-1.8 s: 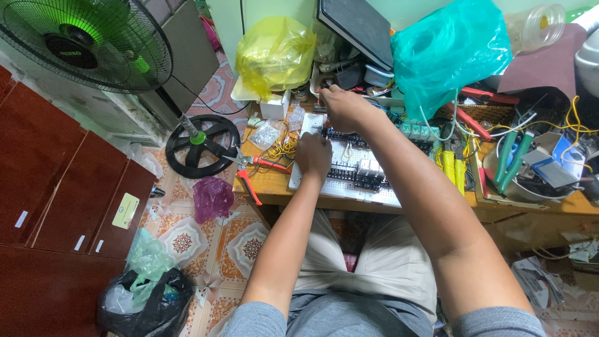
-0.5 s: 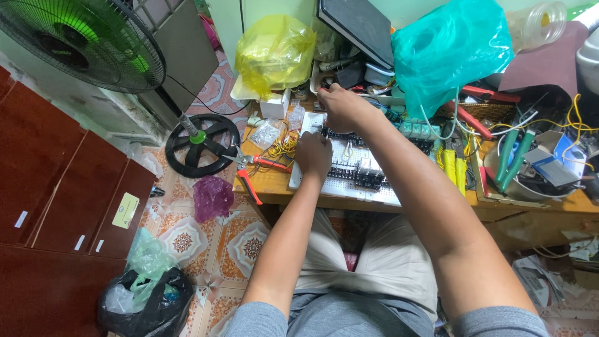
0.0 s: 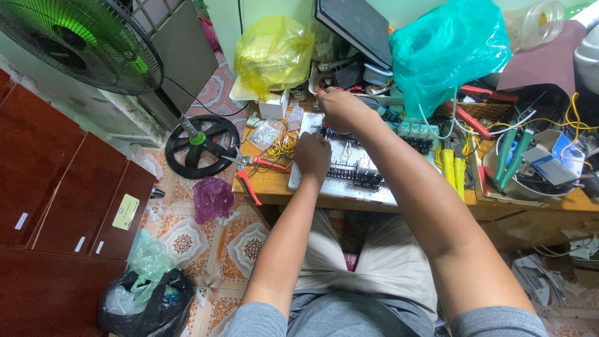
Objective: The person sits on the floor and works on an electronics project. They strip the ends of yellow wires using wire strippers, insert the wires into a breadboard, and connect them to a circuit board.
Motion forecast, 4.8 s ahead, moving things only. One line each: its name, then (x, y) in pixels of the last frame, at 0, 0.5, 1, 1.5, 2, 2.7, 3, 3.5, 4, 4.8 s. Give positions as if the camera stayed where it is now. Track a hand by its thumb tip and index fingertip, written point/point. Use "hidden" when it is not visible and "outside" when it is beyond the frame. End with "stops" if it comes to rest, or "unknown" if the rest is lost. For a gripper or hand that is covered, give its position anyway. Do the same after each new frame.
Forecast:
orange and blue screwdriver: (324, 124) (324, 125) (323, 128) (326, 122) (325, 124) (326, 124) (326, 125) (326, 125) (321, 109) (436, 161)
left hand: (325, 141)/(322, 144) (326, 140)/(322, 144) (326, 141)/(323, 144) (326, 141)/(323, 144) (326, 142)/(323, 145) (324, 147)/(323, 148) (324, 146)/(323, 146) (326, 143)/(318, 142) (324, 141)/(318, 143) (263, 144)/(264, 141)
right hand: (327, 121)/(323, 104) (325, 120)/(322, 107) (325, 119)/(329, 113) (326, 123)/(326, 106) (325, 121)/(327, 108) (324, 120)/(324, 103) (324, 119)/(325, 105) (322, 121)/(323, 105) (314, 110)/(321, 95) (438, 167)/(449, 169)

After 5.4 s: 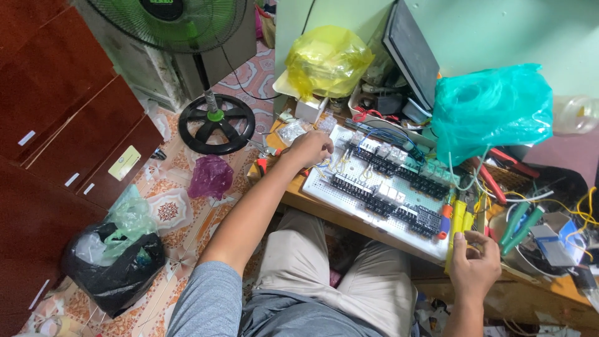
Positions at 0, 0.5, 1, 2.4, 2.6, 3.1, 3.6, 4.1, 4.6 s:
short yellow wire: (473, 249) hidden hidden (357, 234) (345, 233) (320, 219) (296, 191) (292, 185) (320, 164)
left hand: (331, 156)/(330, 154) (339, 153)/(339, 153) (372, 169)/(374, 167) (353, 227)/(359, 227) (340, 223)/(349, 228) (313, 209)/(323, 213) (289, 186)/(301, 185) (286, 184)/(299, 186) (320, 168)/(333, 173)
right hand: (461, 235)/(466, 236) (464, 269)/(467, 270) (428, 242)/(430, 235) (382, 246)/(379, 250) (367, 238)/(363, 242) (333, 215)/(332, 221) (301, 133)/(302, 130) (300, 130)/(302, 132) (327, 120)/(327, 114)

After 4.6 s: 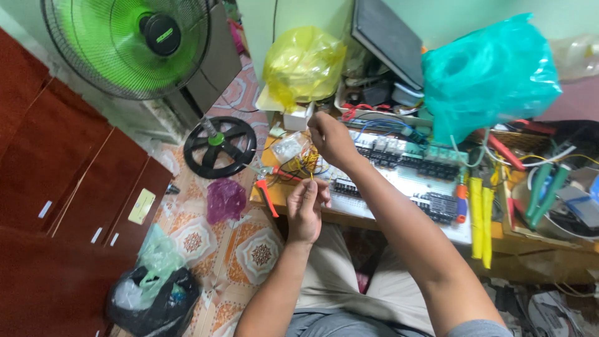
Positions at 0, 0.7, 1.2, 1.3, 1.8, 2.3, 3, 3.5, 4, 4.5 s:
short yellow wire: (312, 178) (401, 219) (392, 242) (391, 235) (415, 248) (417, 238) (418, 241) (417, 234) (419, 243) (413, 255)
small metal crimp terminal: (309, 124) (399, 213) (404, 218) (406, 219) (413, 224) (421, 228) (422, 232) stops
left hand: (313, 182)/(327, 184) (406, 224)/(411, 232) (401, 221)/(397, 206) (397, 213)/(395, 206) (418, 226)/(417, 218) (420, 231)/(420, 223) (419, 234)/(420, 226) (417, 236)/(420, 226) (420, 235)/(425, 230) (419, 236)/(421, 227)
right hand: (311, 129)/(310, 124) (405, 208)/(401, 202) (406, 222)/(406, 209) (417, 216)/(417, 209) (438, 221)/(437, 217) (429, 222)/(425, 220) (428, 227)/(425, 226) stops

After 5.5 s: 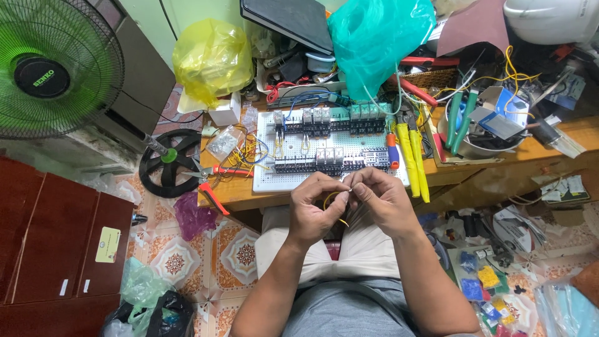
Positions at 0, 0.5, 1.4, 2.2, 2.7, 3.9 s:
yellow-handled crimping pliers: (410, 152) (410, 152) (410, 152) (410, 152) (410, 152) (450, 191)
short yellow wire: (329, 200) (328, 200) (345, 191) (340, 195) (335, 198) (321, 171)
left hand: (347, 192)/(348, 185) (346, 195)/(347, 191) (346, 192)/(345, 185) (347, 201)/(343, 188) (340, 204)/(338, 191) (309, 181)/(308, 167)
right hand: (354, 182)/(350, 188) (351, 187)/(349, 192) (355, 182)/(353, 186) (346, 187)/(346, 185) (390, 174)/(395, 172) (427, 211)/(422, 229)

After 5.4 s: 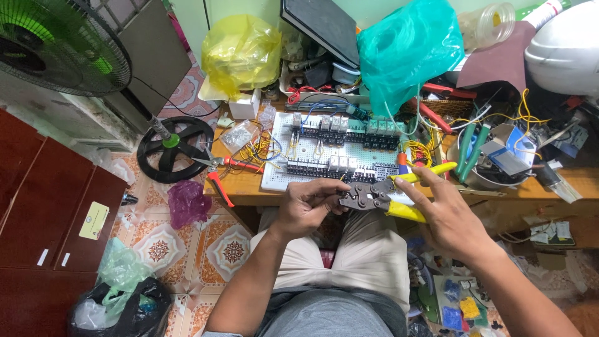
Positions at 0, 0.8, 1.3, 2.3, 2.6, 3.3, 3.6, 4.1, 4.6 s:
yellow-handled crimping pliers: (395, 194) (397, 200) (391, 185) (370, 157) (367, 160) (367, 180) (374, 190) (375, 223) (411, 218)
short yellow wire: (342, 180) (345, 186) (338, 186) (319, 153) (317, 160) (317, 173) (331, 180) (343, 196) (332, 194)
left hand: (342, 197)/(349, 189) (341, 207)/(351, 198) (342, 184)/(355, 171) (322, 152)/(329, 137) (321, 159)/(329, 144) (320, 173)/(328, 158) (333, 183)/(341, 169) (346, 200)/(354, 190) (328, 205)/(328, 201)
right hand: (425, 212)/(398, 185) (429, 209)/(407, 179) (426, 206)/(422, 165) (404, 180)/(397, 154) (401, 183)/(399, 163) (399, 198)/(395, 187) (394, 206)/(397, 202) (382, 244)/(375, 226) (408, 257)/(398, 233)

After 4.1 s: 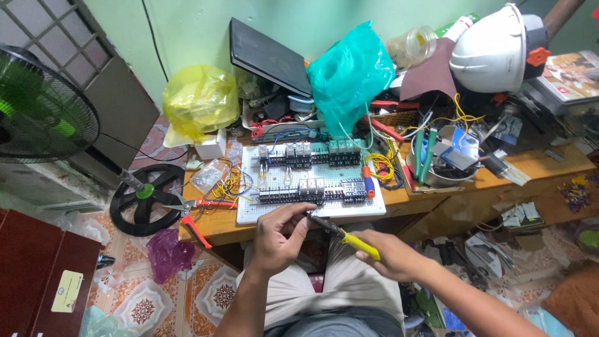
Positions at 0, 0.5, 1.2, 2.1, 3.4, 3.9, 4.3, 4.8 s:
yellow-handled crimping pliers: (345, 237) (378, 226) (383, 177) (384, 186) stops
short yellow wire: (306, 216) (295, 216) (282, 217) (250, 220) (312, 255) (277, 242) (271, 249) (286, 206)
white wire-marker tubing: (418, 129) (418, 129) (418, 129) (418, 129) (418, 129) (414, 129) (409, 121) (384, 162)
left hand: (309, 220)/(315, 208) (293, 228)/(293, 224) (256, 210)/(259, 209) (244, 218)/(249, 218) (309, 262)/(316, 245) (274, 248)/(279, 242) (274, 245)/(279, 246) (283, 206)/(294, 201)
right hand: (357, 256)/(348, 240) (381, 263)/(372, 243) (375, 209)/(388, 186) (307, 232)/(305, 232) (319, 252)/(323, 248) (421, 113)/(433, 114) (423, 105)/(424, 107) (382, 159)/(384, 156)

